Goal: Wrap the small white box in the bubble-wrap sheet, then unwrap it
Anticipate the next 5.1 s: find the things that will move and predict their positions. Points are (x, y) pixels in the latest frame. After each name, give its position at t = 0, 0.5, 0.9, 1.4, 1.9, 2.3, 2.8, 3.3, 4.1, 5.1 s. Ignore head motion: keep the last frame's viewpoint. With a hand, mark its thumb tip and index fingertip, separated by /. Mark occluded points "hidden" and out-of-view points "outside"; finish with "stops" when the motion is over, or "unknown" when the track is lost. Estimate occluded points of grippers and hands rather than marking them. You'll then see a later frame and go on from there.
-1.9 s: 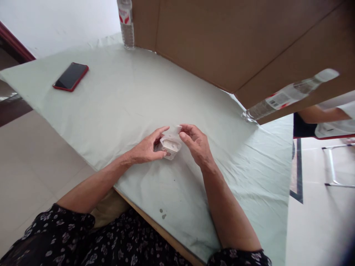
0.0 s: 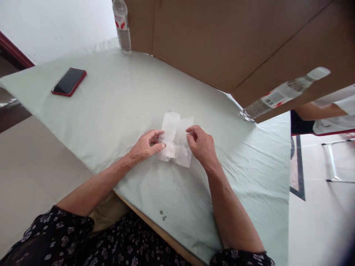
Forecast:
translucent bubble-wrap sheet: (176, 140) (174, 136) (170, 135) (172, 135) (169, 132) (167, 135) (165, 149) (165, 149) (166, 147) (166, 145)
left hand: (166, 146)/(165, 134) (161, 143)/(160, 142) (145, 136)/(147, 130) (162, 148)/(163, 127) (161, 149)/(166, 127) (155, 144)/(160, 125) (155, 154)/(160, 153) (161, 164)/(167, 133) (161, 165)/(167, 136) (157, 163)/(158, 136)
right hand: (189, 136)/(184, 133) (181, 136)/(175, 137) (175, 138)/(172, 141) (167, 156)/(169, 133) (173, 152)/(166, 134) (175, 152)/(173, 133) (176, 173)/(173, 162) (178, 158)/(175, 150) (215, 164)/(221, 152) (168, 164)/(176, 143)

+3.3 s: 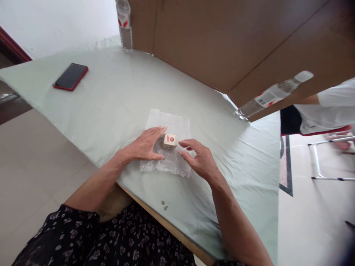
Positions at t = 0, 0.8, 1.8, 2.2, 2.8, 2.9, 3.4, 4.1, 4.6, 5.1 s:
small white box with red logo: (170, 141) (170, 141) (170, 141) (170, 141) (190, 142) (176, 140) (169, 143) (169, 144) (169, 144) (172, 143)
translucent bubble-wrap sheet: (166, 143) (168, 142) (167, 141) (169, 143) (168, 142) (168, 143) (168, 144) (168, 142) (169, 135) (171, 131)
left hand: (163, 158)/(169, 129) (162, 159)/(169, 131) (159, 157)/(160, 132) (159, 158)/(162, 140) (159, 159)/(162, 136) (159, 159)/(162, 136) (160, 159)/(162, 136) (157, 172)/(167, 155) (157, 161)/(163, 154) (167, 141)/(165, 142)
right hand: (179, 151)/(176, 144) (214, 158)/(219, 147) (169, 158)/(177, 139) (180, 155)/(184, 139) (186, 149)/(188, 133) (174, 146)/(173, 131) (170, 149)/(170, 134) (180, 161)/(173, 160) (184, 157)/(178, 157) (176, 141)/(177, 144)

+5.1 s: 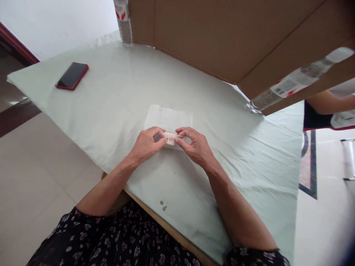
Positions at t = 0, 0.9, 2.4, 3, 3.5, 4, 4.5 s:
translucent bubble-wrap sheet: (169, 128) (170, 128) (169, 128) (172, 126) (175, 127) (178, 126) (180, 133)
left hand: (165, 138)/(164, 139) (166, 138)/(162, 139) (145, 137)/(139, 129) (154, 137)/(149, 140) (160, 133)/(156, 134) (165, 142)/(169, 144) (168, 141)/(170, 141)
right hand: (175, 138)/(177, 141) (174, 139)/(177, 142) (167, 142)/(162, 140) (166, 142)/(161, 140) (164, 147)/(164, 143) (175, 144)/(170, 146) (187, 144)/(195, 134)

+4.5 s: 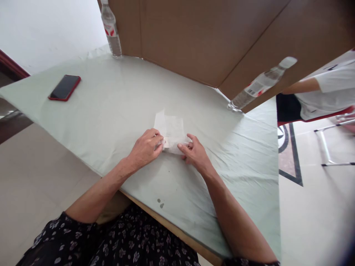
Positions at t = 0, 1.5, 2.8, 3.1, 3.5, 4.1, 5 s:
translucent bubble-wrap sheet: (171, 134) (166, 128) (167, 132) (168, 131) (167, 128) (166, 142) (161, 142)
left hand: (160, 142)/(163, 142) (164, 143)/(166, 134) (162, 143)/(170, 136) (162, 142)/(171, 134) (161, 141)/(169, 139) (162, 142)/(158, 126) (159, 139)/(157, 142)
right hand: (178, 144)/(186, 134) (167, 144)/(164, 126) (170, 127)/(172, 126) (166, 124)/(172, 126) (164, 121)/(169, 123) (165, 140)/(164, 140) (164, 138)/(163, 137)

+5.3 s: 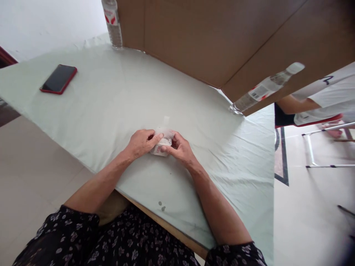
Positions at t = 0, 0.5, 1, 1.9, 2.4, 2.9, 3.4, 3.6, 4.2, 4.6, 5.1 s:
small white box with red logo: (162, 148) (162, 149) (163, 149) (162, 148) (163, 146) (164, 142) (163, 140) stops
left hand: (163, 136)/(154, 143) (164, 145)/(164, 141) (162, 145)/(166, 141) (160, 142)/(163, 139) (160, 142)/(163, 141) (159, 138)/(161, 130) (156, 149)/(159, 122) (157, 148)/(161, 122) (157, 146)/(158, 119) (157, 144)/(161, 119) (156, 146)/(162, 120)
right hand: (162, 148)/(163, 133) (163, 145)/(164, 138) (166, 141)/(165, 140) (165, 139)/(163, 141) (171, 150)/(172, 137) (161, 149)/(167, 127) (169, 152)/(179, 125) (164, 151)/(173, 125) (174, 141)/(175, 130) (167, 137)/(162, 138) (169, 127)/(166, 130)

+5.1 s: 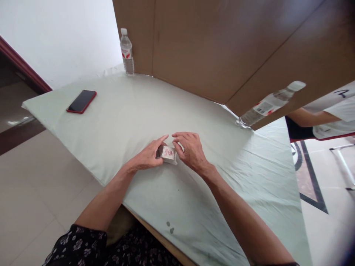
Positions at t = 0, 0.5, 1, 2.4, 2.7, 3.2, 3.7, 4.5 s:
small white box with red logo: (169, 154) (166, 169) (163, 169) (166, 158) (166, 157) (166, 157) (192, 152) (216, 160)
translucent bubble-wrap sheet: (169, 152) (170, 155) (169, 156) (169, 148) (170, 146) (164, 158) (167, 158) (166, 155)
left hand: (162, 161)/(168, 136) (167, 153)/(166, 143) (163, 152)/(167, 145) (143, 138)/(144, 131) (157, 144)/(158, 139) (155, 156)/(152, 159) (156, 172)/(155, 158) (153, 172)/(150, 158)
right hand: (175, 142)/(172, 145) (180, 124)/(178, 127) (182, 131)/(182, 135) (193, 143)/(192, 142) (178, 152)/(178, 145) (173, 183)/(169, 181) (188, 157)/(190, 145) (170, 168)/(173, 153)

